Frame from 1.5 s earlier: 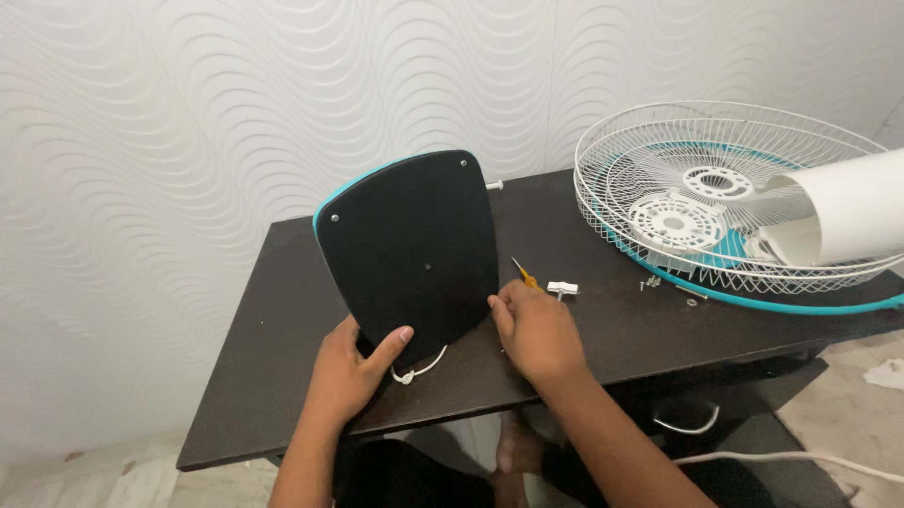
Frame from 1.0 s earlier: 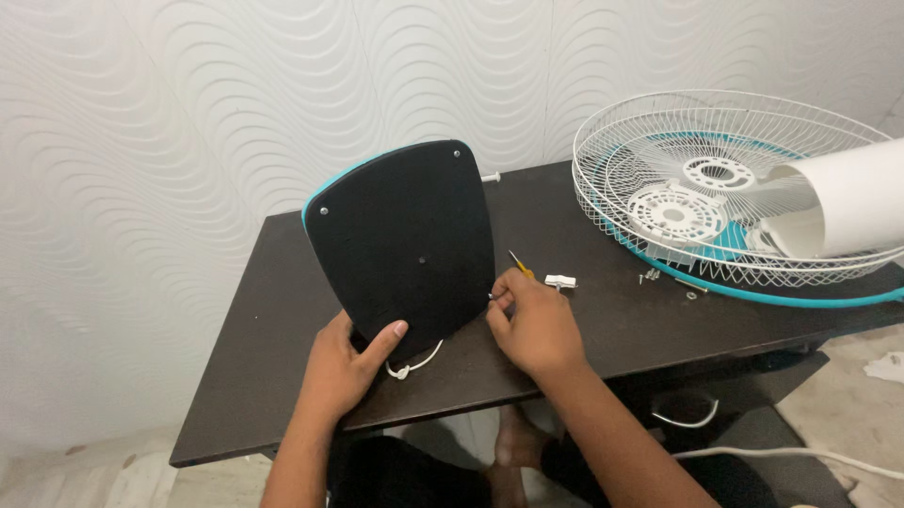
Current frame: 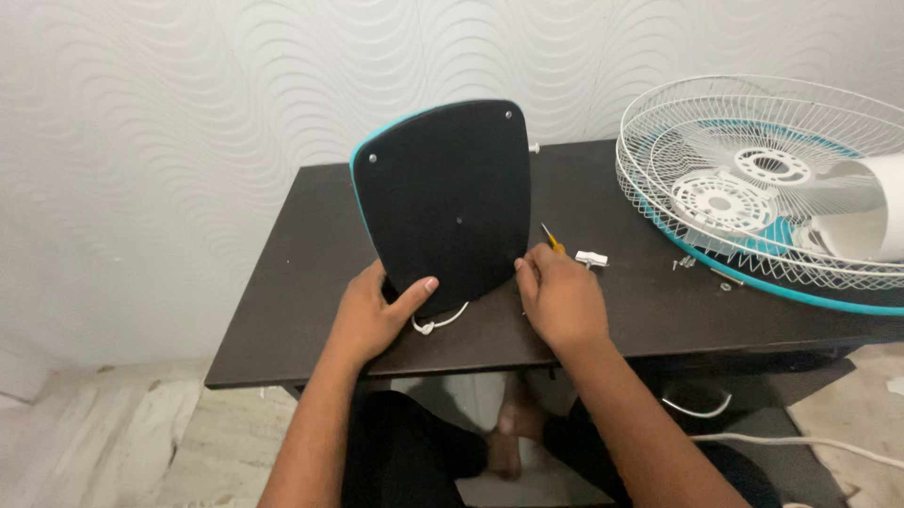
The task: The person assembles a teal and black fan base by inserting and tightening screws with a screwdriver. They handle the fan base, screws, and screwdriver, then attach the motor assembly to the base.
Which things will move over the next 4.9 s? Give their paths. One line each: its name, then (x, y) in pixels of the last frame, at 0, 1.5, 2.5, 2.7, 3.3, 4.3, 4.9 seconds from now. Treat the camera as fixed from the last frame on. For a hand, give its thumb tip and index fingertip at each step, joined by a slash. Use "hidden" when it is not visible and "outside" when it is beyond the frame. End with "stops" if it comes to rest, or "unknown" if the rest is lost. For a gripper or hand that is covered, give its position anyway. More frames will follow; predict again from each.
left hand: (434, 280)/(413, 259) (432, 275)/(415, 255) (429, 286)/(413, 291) (430, 287)/(414, 287) (428, 285)/(414, 278) stops
right hand: (520, 260)/(531, 267) (520, 257)/(533, 259) (520, 267)/(534, 267) (517, 273)/(530, 268) (528, 257)/(536, 264) (593, 315)/(593, 304) (561, 273)/(576, 265)

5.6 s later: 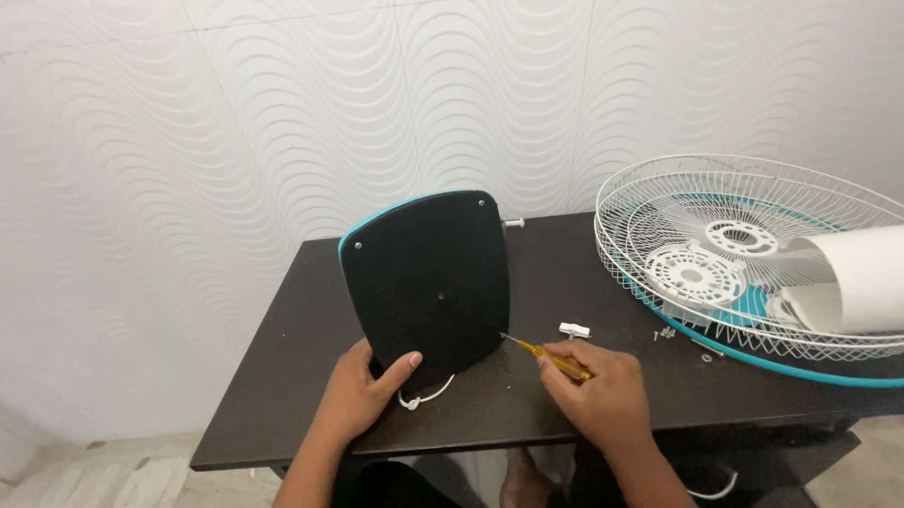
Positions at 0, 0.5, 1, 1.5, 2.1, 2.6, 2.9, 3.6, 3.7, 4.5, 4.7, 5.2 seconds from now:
teal and black fan base: (428, 289) (431, 292) (432, 293) (430, 291) (428, 281) (441, 273) (454, 270) (448, 279) stops
yellow-handled screwdriver: (549, 358) (551, 367) (547, 366) (550, 361) (541, 353) (537, 350) (539, 352) (531, 357) (529, 357) (529, 348) (524, 345) (573, 362)
left hand: (415, 356)/(402, 350) (419, 359)/(405, 353) (422, 364)/(406, 353) (425, 366)/(404, 332) (429, 364)/(418, 324) (437, 375)/(429, 338) (441, 375)/(432, 330) (437, 379)/(432, 329) (433, 386)/(430, 333) (430, 388)/(428, 338) (429, 391)/(430, 343) (437, 381)/(430, 344)
right hand: (543, 360)/(545, 346) (545, 369)/(551, 356) (542, 364)/(548, 362) (552, 363)/(559, 351) (541, 356)/(548, 342) (547, 350)/(549, 353) (537, 357)/(548, 344) (530, 363)/(534, 353) (533, 363)/(535, 357) (543, 378)/(532, 344) (526, 349)/(526, 356) (576, 373)/(578, 346)

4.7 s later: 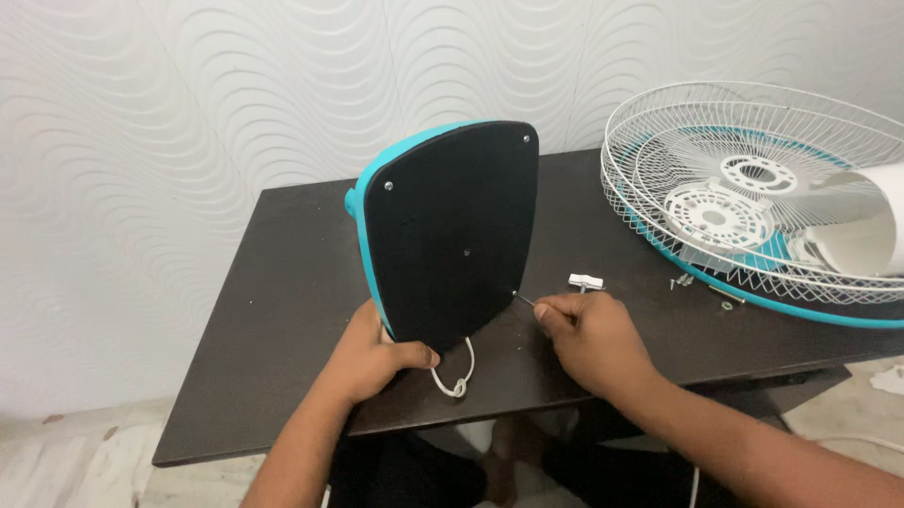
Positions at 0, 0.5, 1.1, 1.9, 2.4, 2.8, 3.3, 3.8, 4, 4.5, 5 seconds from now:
yellow-handled screwdriver: (538, 308) (592, 323) (610, 312) stops
small silver screw: hidden hidden hidden (689, 290) (716, 331) (698, 337) hidden hidden hidden hidden (424, 341)
left hand: (431, 363)/(428, 308) (440, 351)/(427, 309) (447, 329)/(421, 309) (428, 305)/(411, 292) (418, 299)/(410, 286) (423, 303)/(416, 286) (419, 302)/(413, 288) (418, 299)/(410, 291) (411, 299)/(404, 275) (394, 293)/(405, 272) (386, 288)/(404, 274)
right hand: (537, 311)/(536, 317) (596, 335)/(596, 305) (686, 311)/(683, 293) (681, 313)/(683, 300) (726, 337)/(734, 318) (702, 343)/(704, 332) (691, 340)/(691, 329) (693, 341)/(692, 325) (692, 342)/(693, 323) (647, 339)/(643, 323) (427, 349)/(428, 337)

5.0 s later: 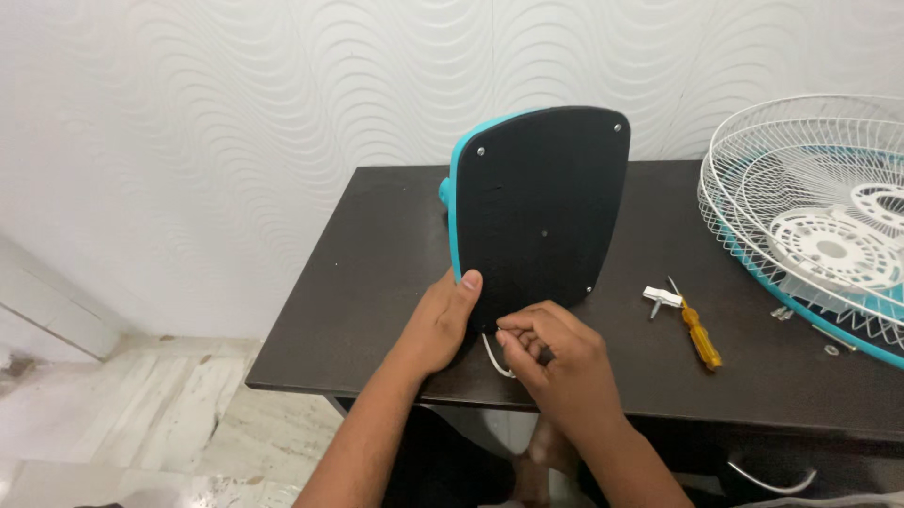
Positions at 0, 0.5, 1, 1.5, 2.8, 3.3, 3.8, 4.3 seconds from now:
left hand: (468, 271)/(484, 260) (475, 272)/(486, 253) (478, 273)/(491, 253) (477, 267)/(491, 253) (487, 264)/(492, 250) (481, 275)/(493, 269) stops

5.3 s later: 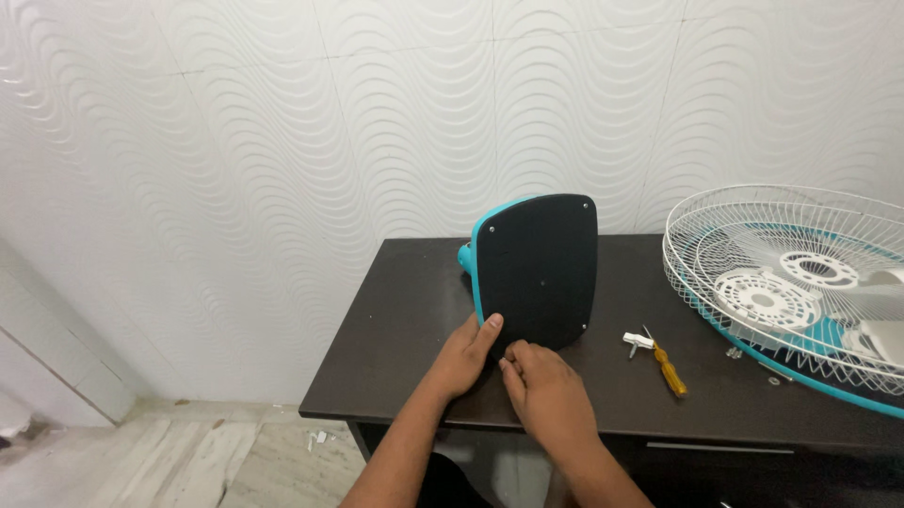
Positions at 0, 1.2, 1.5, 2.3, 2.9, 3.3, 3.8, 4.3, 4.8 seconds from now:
yellow-handled screwdriver: (665, 364) (665, 364) (665, 364) (673, 364) (563, 388) (557, 391) stops
left hand: (494, 314)/(499, 312) (505, 324)/(502, 330) stops
right hand: (502, 362)/(512, 368) (511, 358)/(520, 369) (509, 359)/(521, 364) (668, 375)/(695, 364) (570, 401)/(569, 385) (567, 394)/(563, 388) (563, 394)/(560, 389) (560, 398)/(562, 386) (555, 401)/(571, 386)

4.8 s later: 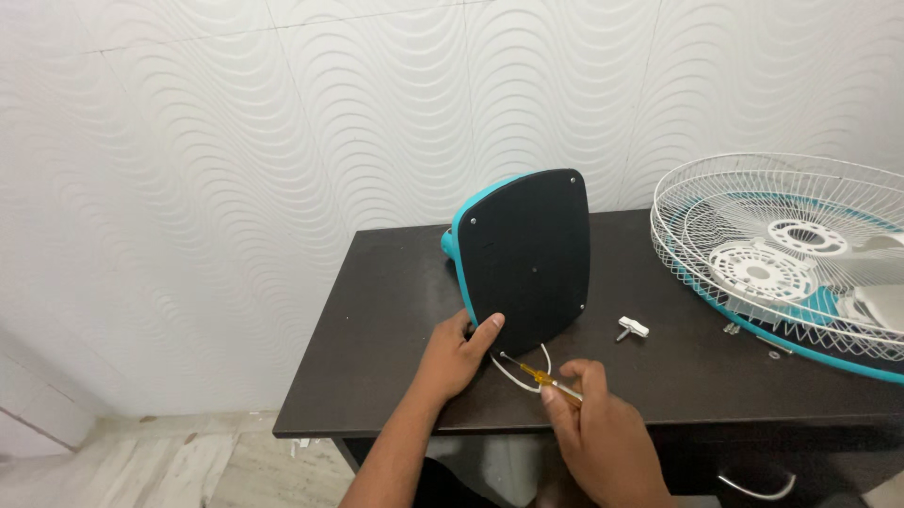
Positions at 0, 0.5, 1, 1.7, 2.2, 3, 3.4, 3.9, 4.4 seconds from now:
teal and black fan base: (524, 261) (523, 261) (522, 261) (521, 258) (515, 260) (510, 266) (513, 263) (514, 266) (475, 269)
yellow-handled screwdriver: (548, 382) (549, 383) (538, 380) (537, 385) (522, 380) (514, 380) (506, 374) (505, 379) (620, 339)
left hand: (498, 318)/(491, 323) (498, 318)/(491, 326) (497, 319)/(490, 323) (504, 320)/(493, 326) (501, 323)/(484, 332) (504, 327)/(485, 327) (504, 323)/(479, 333) (505, 326)/(485, 326) (457, 317)/(423, 305)
right hand: (552, 397)/(567, 379) (550, 395)/(572, 377) (539, 391)/(553, 395) (530, 394)/(542, 386) (526, 382)/(527, 390) (516, 382)/(512, 394) (524, 407)/(524, 387) (512, 377)/(514, 400) (621, 346)/(620, 327)

